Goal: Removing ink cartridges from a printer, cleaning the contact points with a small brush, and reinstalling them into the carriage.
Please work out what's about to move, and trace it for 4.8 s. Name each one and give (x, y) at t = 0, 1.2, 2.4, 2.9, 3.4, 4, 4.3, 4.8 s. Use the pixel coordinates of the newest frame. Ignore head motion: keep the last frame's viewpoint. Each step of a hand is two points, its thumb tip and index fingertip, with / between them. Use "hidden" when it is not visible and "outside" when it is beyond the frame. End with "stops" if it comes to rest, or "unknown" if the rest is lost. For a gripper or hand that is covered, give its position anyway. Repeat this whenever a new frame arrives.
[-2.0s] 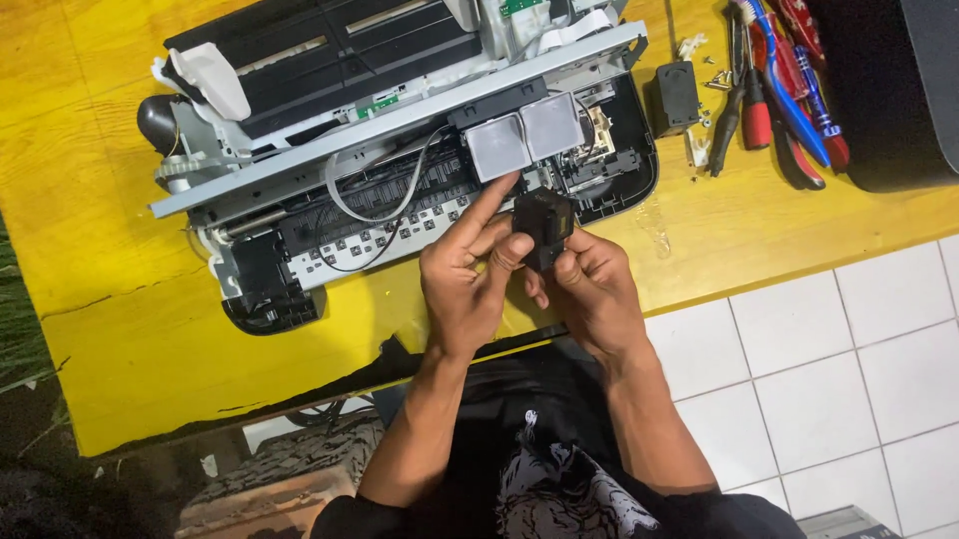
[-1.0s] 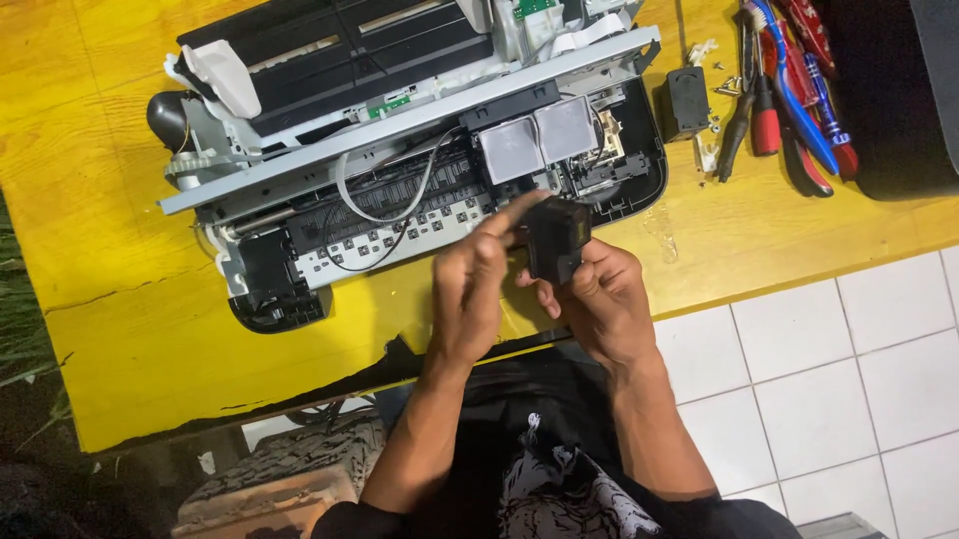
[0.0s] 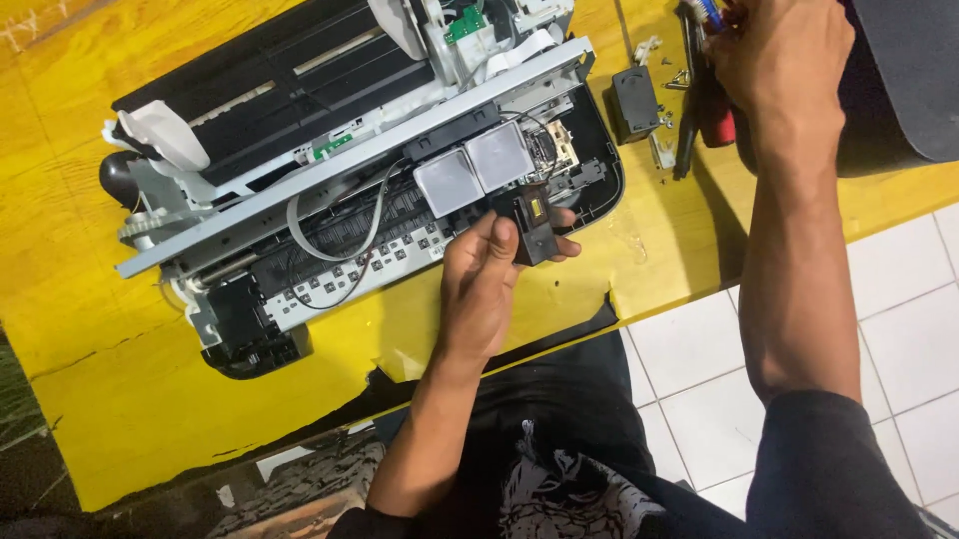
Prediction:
black ink cartridge with colorful label: (530, 223) (520, 212) (503, 233) (509, 239) (519, 232) (528, 227) (538, 238) (536, 227)
blue toothbrush: (716, 21) (583, 254) (629, 259) (623, 227) (589, 248) (593, 257) (646, 227) (613, 235)
left hand: (508, 224)/(546, 214) (528, 228)/(534, 186) (468, 235)/(521, 244) (481, 232)/(535, 237) (486, 217)/(544, 191) (515, 277)/(544, 194) (524, 284)/(548, 197) (517, 254)/(534, 181)
right hand: (731, 40)/(738, 27) (580, 261)/(593, 246) (631, 260)/(635, 246) (622, 224)/(641, 204) (590, 250)/(602, 241) (596, 242)/(604, 234) (651, 223)/(661, 217) (617, 228)/(619, 225)

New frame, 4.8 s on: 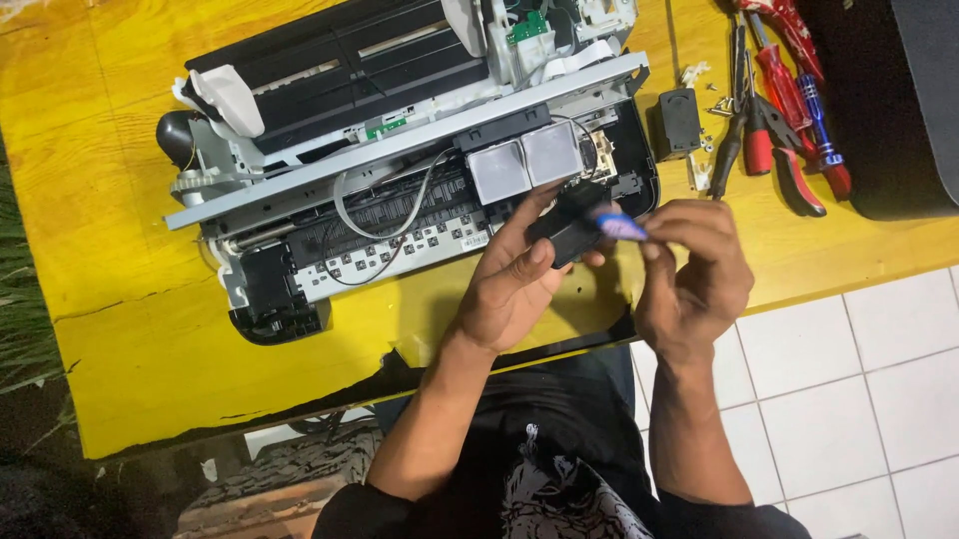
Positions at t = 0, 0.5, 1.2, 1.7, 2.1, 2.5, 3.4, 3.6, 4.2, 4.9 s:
black ink cartridge with colorful label: (571, 226) (551, 234) (526, 234) (512, 234) (526, 230) (510, 232) (445, 227) (417, 196) (399, 181) (399, 197)
blue toothbrush: (653, 237) (608, 249) (613, 256) (581, 251) (577, 239) (552, 269) (550, 224) (517, 214) (517, 212) (507, 230)
left hand: (551, 249)/(573, 183) (525, 267)/(570, 192) (505, 263)/(543, 197) (461, 228)/(528, 204) (464, 230)/(541, 207) (445, 239)/(515, 201) (387, 236)/(474, 193) (361, 209)/(437, 178) (373, 223)/(418, 158) (353, 217)/(372, 236)
right hand: (652, 234)/(654, 232) (618, 241)/(611, 244) (604, 250)/(604, 247) (583, 244)/(579, 241) (576, 244)/(571, 239) (552, 257)/(547, 263) (549, 234)/(555, 210) (510, 209)/(513, 213) (527, 196)/(519, 209) (512, 210)/(502, 218)

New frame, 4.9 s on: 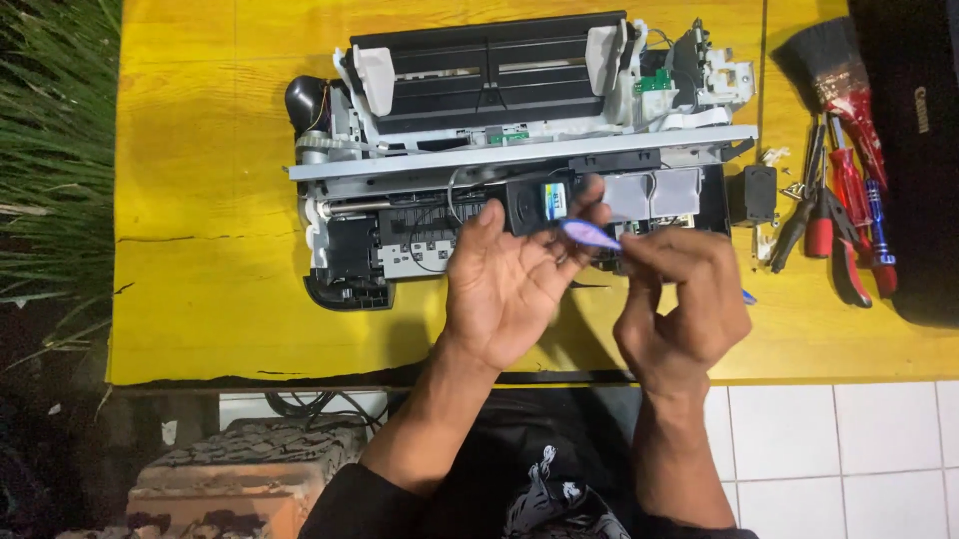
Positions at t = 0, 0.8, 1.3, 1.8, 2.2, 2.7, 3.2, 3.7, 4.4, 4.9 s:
black ink cartridge with colorful label: (542, 202) (527, 207) (558, 231) (572, 252) (578, 257) (572, 255) (576, 256) (578, 260) (569, 239) (549, 257)
blue toothbrush: (637, 253) (638, 275) (611, 280) (634, 307) (677, 270) (646, 301) (634, 294) (652, 283) (648, 293) (650, 296)
left hand: (499, 210)/(503, 231) (517, 231)/(520, 152) (568, 278)/(545, 197) (569, 285)/(558, 226) (576, 293)/(564, 235) (566, 272)/(560, 233) (564, 271)/(568, 239) (559, 272)/(570, 240) (555, 259)/(557, 223) (557, 264)/(556, 219)
right hand: (645, 236)/(637, 241) (633, 273)/(637, 262) (612, 266)/(610, 277) (632, 299)/(631, 306) (676, 261)/(675, 257) (636, 291)/(645, 300) (632, 282)/(632, 294) (662, 275)/(655, 288) (648, 286)/(646, 296) (642, 294)/(644, 299)

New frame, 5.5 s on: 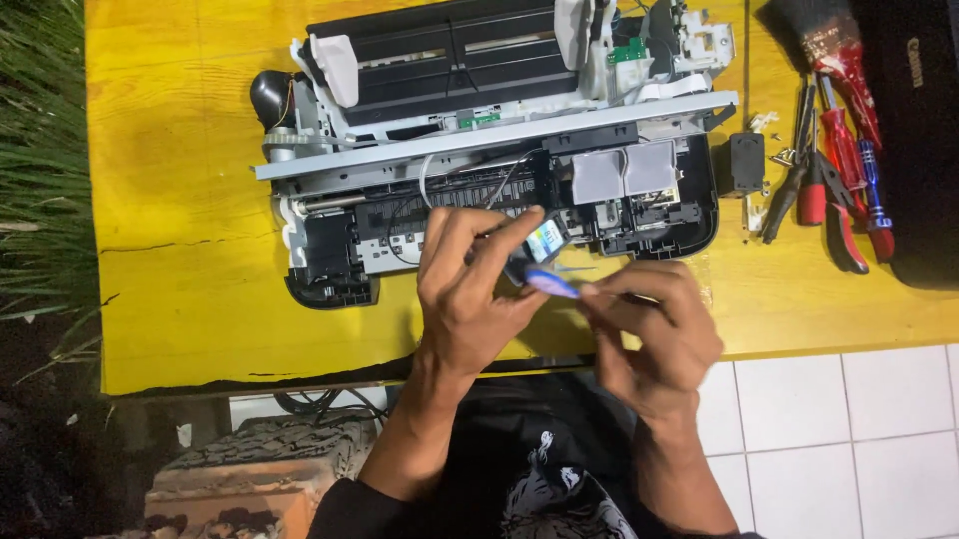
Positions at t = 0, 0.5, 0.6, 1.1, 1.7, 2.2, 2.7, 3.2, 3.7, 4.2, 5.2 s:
black ink cartridge with colorful label: (536, 247) (533, 254) (536, 252) (566, 263) (779, 252) (793, 253) (785, 244) (812, 212) (806, 128) (759, 94) (743, 96)
blue toothbrush: (587, 295) (597, 273) (586, 284) (676, 286) (820, 252) (886, 188) (877, 176) (846, 192) stops
left hand: (547, 251)/(543, 217) (528, 253)/(540, 218) (533, 254)/(541, 217) (586, 282)/(570, 223) (764, 267)/(780, 209) (783, 271)/(787, 223) (773, 264)/(772, 209) (773, 229)/(811, 179) (722, 187)/(797, 110) (728, 229)/(759, 172) (738, 240)/(762, 177)
right hand: (587, 288)/(585, 301) (595, 271)/(593, 273) (584, 285)/(581, 289) (665, 290)/(667, 270) (800, 260)/(854, 227) (861, 210)/(902, 199) (853, 184)/(896, 168) (822, 249)/(851, 187) (813, 156)/(831, 125) (751, 129)/(783, 105) (742, 119)/(767, 87)

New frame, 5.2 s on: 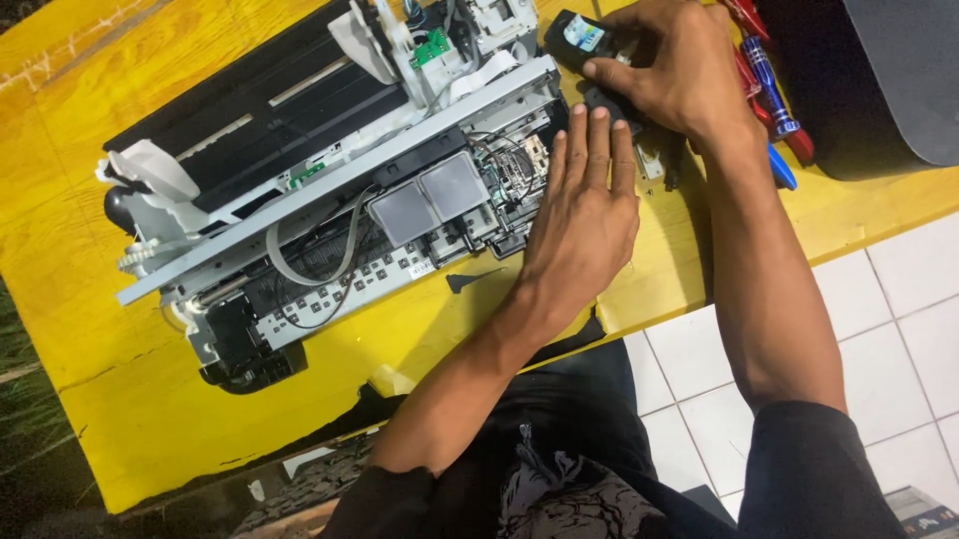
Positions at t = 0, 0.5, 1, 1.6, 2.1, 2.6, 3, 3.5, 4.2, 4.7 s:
gray cartridge holder cover: (454, 186) (454, 186) (454, 186) (454, 186) (454, 186) (454, 186) (454, 186) (454, 186) (454, 186) (444, 209)
left hand: (623, 198)/(620, 126) (623, 215)/(614, 151) (386, 297)/(377, 286) (336, 295)/(333, 291) (331, 286)/(316, 292) (319, 293)/(304, 295) (281, 309)/(275, 302) (368, 276)/(335, 253) (458, 261)/(439, 254) (451, 262)/(439, 261)
right hand: (589, 65)/(604, 20) (625, 38)/(626, 15) (460, 219)/(489, 136) (481, 208)/(485, 164) (532, 157)/(522, 138) (525, 170)/(528, 145) (489, 252)/(507, 191) (490, 236)/(498, 197) (444, 244)/(459, 148) (435, 226)/(431, 186)

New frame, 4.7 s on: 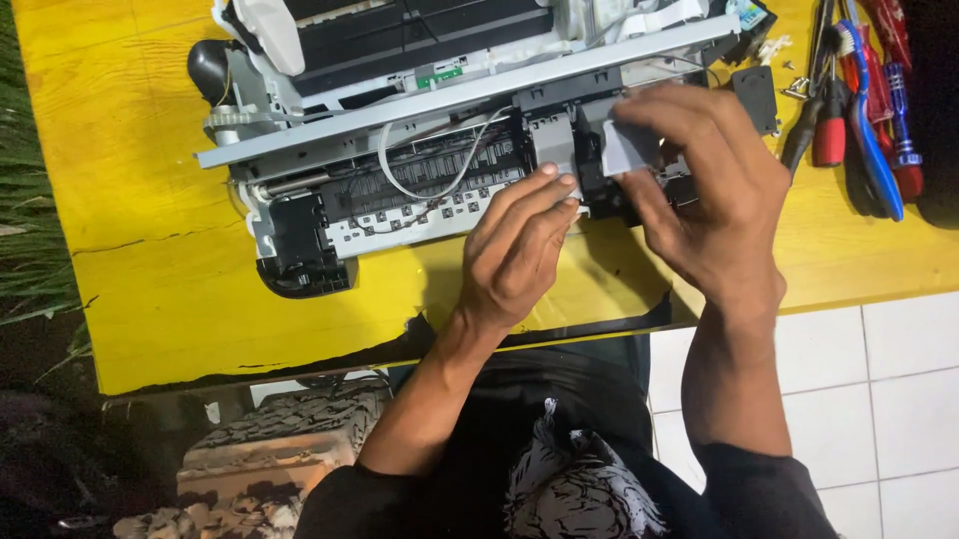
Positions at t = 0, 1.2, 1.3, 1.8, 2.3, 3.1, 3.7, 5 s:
gray cartridge holder cover: (622, 142) (602, 145) stops
left hand: (578, 207)/(569, 202) (573, 205)/(574, 204) (575, 206)/(575, 205) (574, 203)/(577, 203) (571, 207)/(576, 201) (568, 219)/(579, 202) (568, 225)/(582, 203) (561, 231)/(580, 208)
right hand: (618, 155)/(625, 112) (596, 187)/(602, 198) (597, 184)/(601, 199) (606, 179)/(602, 199) (597, 198)/(605, 193) (604, 213)/(609, 184) (610, 217)/(607, 184) (615, 216)/(631, 176)

